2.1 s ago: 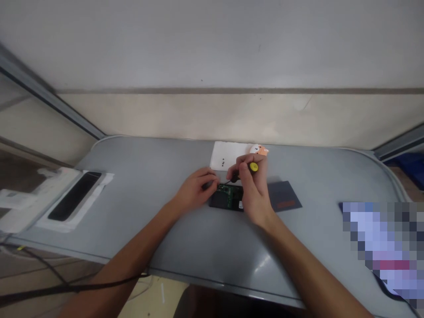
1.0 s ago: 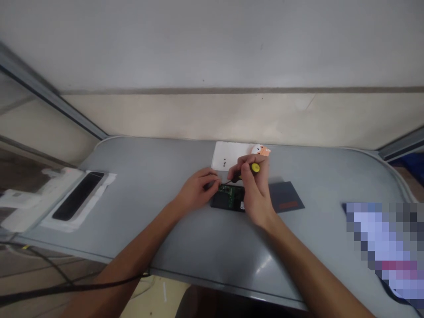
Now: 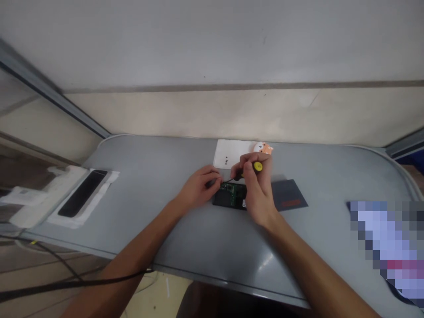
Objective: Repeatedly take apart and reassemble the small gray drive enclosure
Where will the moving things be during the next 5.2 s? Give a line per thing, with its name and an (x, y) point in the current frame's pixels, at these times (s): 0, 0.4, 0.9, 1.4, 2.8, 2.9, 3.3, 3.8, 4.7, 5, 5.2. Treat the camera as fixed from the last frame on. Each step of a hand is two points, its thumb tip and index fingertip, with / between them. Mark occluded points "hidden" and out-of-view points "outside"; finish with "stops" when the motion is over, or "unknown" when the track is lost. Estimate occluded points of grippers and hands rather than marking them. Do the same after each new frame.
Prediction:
black and yellow screwdriver: (244, 172) (244, 173) (247, 172) (245, 173) (266, 158) (282, 153) (309, 152) (308, 150) (292, 178) stops
green circuit board: (235, 194) (234, 194) (234, 193) (234, 194) (235, 192) (235, 192) (235, 192) (238, 195) (252, 225) (257, 244) (253, 237)
dark gray enclosure base tray: (229, 197) (228, 196) (228, 196) (228, 196) (229, 195) (229, 195) (229, 195) (233, 197) (236, 191) stops
gray enclosure cover with red logo: (288, 194) (288, 194) (288, 194) (288, 194) (288, 194) (288, 194) (288, 194) (288, 194) (278, 192) (276, 191) (273, 191)
left hand: (222, 179)/(225, 183) (222, 179)/(225, 183) (222, 179)/(224, 184) (222, 179)/(225, 183) (228, 171)/(229, 173) (233, 163)/(234, 165) (246, 159)/(244, 161) (247, 210)/(250, 182) (262, 240)/(266, 224) (268, 270)/(273, 247) (242, 226)/(249, 211)
right hand: (246, 164)/(248, 166) (246, 165)/(248, 165) (249, 164)/(251, 165) (248, 163)/(249, 165) (288, 141)/(282, 150) (307, 137)/(302, 147) (326, 139)/(329, 145) (290, 149)/(296, 149) (279, 192)/(281, 183) (277, 191)/(280, 182) (275, 191)/(279, 182)

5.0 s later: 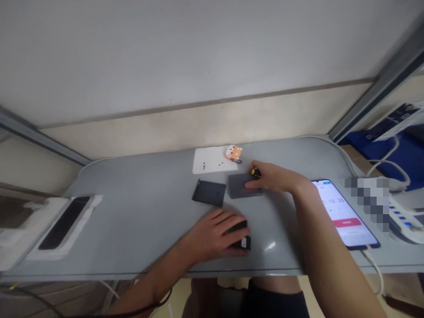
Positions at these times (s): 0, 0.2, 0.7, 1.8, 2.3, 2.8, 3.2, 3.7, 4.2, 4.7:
black and yellow screwdriver: (256, 172) (255, 173) (253, 170) (251, 167) stops
green circuit board: (237, 236) (233, 230) (233, 230) (233, 230) (233, 230) (233, 230) (233, 230) (233, 230) (228, 225) (221, 215)
gray enclosure cover with red logo: (244, 185) (243, 186) (237, 184) (232, 185) stops
left hand: (246, 255)/(249, 234) (220, 222)/(226, 207) (198, 198)/(202, 193) (197, 195)/(198, 182) (195, 197)/(194, 178) (194, 197)/(194, 179) (194, 197)/(194, 179) (192, 198)/(196, 187) (208, 211)/(211, 212) (201, 204)/(203, 205)
right hand: (247, 186)/(250, 178) (246, 186)/(249, 178) (241, 182)/(246, 177) (239, 170)/(247, 176) (239, 168)/(247, 175) (237, 168)/(242, 174) (238, 168)/(242, 173) (240, 162)/(243, 167) (239, 164)/(241, 169) (239, 165)/(245, 172)

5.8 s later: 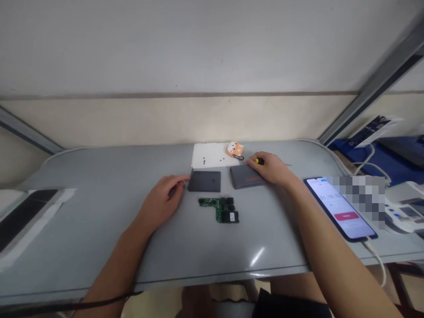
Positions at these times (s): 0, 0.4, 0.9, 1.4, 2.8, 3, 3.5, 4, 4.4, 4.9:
black and yellow screwdriver: (259, 161) (253, 162) (237, 205) (225, 172) (225, 180) (225, 182) (232, 165) (245, 151) (244, 151) (249, 149)
green circuit board: (223, 209) (223, 209) (222, 210) (214, 173) (208, 179) (209, 181) (212, 178) (213, 181) stops
left hand: (182, 185)/(189, 180) (182, 185)/(189, 181) (183, 186)/(189, 180) (182, 170)/(183, 176) (187, 181)/(188, 183) (188, 180)/(190, 183) (187, 172)/(190, 175) (219, 193)/(221, 175) stops
right hand: (247, 161)/(251, 168) (242, 162)/(244, 167) (223, 225)/(227, 208) (218, 184)/(219, 176) (211, 190)/(214, 183) (214, 192)/(216, 184) (225, 164)/(218, 155) (249, 142)/(245, 150) (245, 140)/(243, 150) (257, 133)/(250, 146)

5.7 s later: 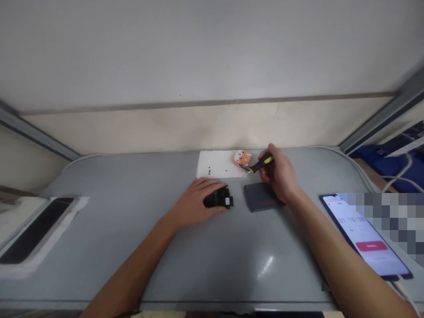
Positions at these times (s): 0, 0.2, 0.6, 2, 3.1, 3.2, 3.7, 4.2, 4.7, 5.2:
black and yellow screwdriver: (259, 165) (255, 167) (252, 168) (252, 167) (253, 168) (252, 170) (245, 178) (244, 180) (225, 168) (231, 167)
left hand: (226, 208)/(227, 187) (224, 200)/(225, 189) (220, 192)/(221, 190) (218, 188)/(219, 191) (221, 196)/(222, 183) (224, 204)/(225, 183) (225, 207)/(229, 190) (226, 208)/(230, 192) (226, 209)/(223, 196) (225, 207)/(222, 199)
right hand: (269, 143)/(261, 159) (263, 145)/(255, 162) (261, 145)/(253, 162) (263, 145)/(254, 161) (259, 147)/(255, 163) (254, 150)/(253, 166) (243, 164)/(245, 175) (241, 167)/(244, 177) (214, 161)/(225, 173) (238, 146)/(225, 160)

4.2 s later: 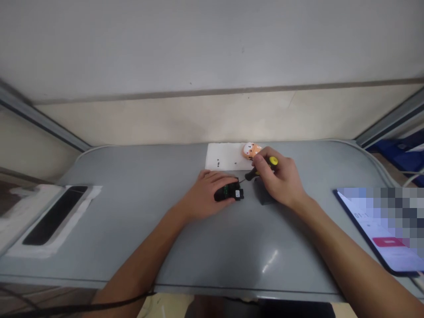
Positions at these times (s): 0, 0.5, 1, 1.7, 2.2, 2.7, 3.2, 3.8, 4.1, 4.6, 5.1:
black and yellow screwdriver: (256, 171) (238, 158) (244, 156) (257, 157) (258, 161) (254, 161) (250, 164) (259, 159) (250, 159) (256, 160) (258, 159)
left hand: (235, 199)/(239, 183) (235, 200)/(232, 188) (234, 199)/(231, 191) (234, 199)/(231, 190) (234, 199)/(231, 191) (234, 198)/(232, 190) (234, 200)/(231, 192) (237, 200)/(235, 190) (239, 201)/(237, 191) stops
right hand: (254, 158)/(255, 168) (226, 151)/(238, 163) (253, 134)/(237, 150) (249, 140)/(251, 154) (250, 139)/(258, 151) (248, 143)/(254, 157) (249, 141)/(253, 157) (256, 134)/(255, 150) (258, 133)/(251, 146) (256, 134)/(258, 147) (270, 126)/(261, 146)

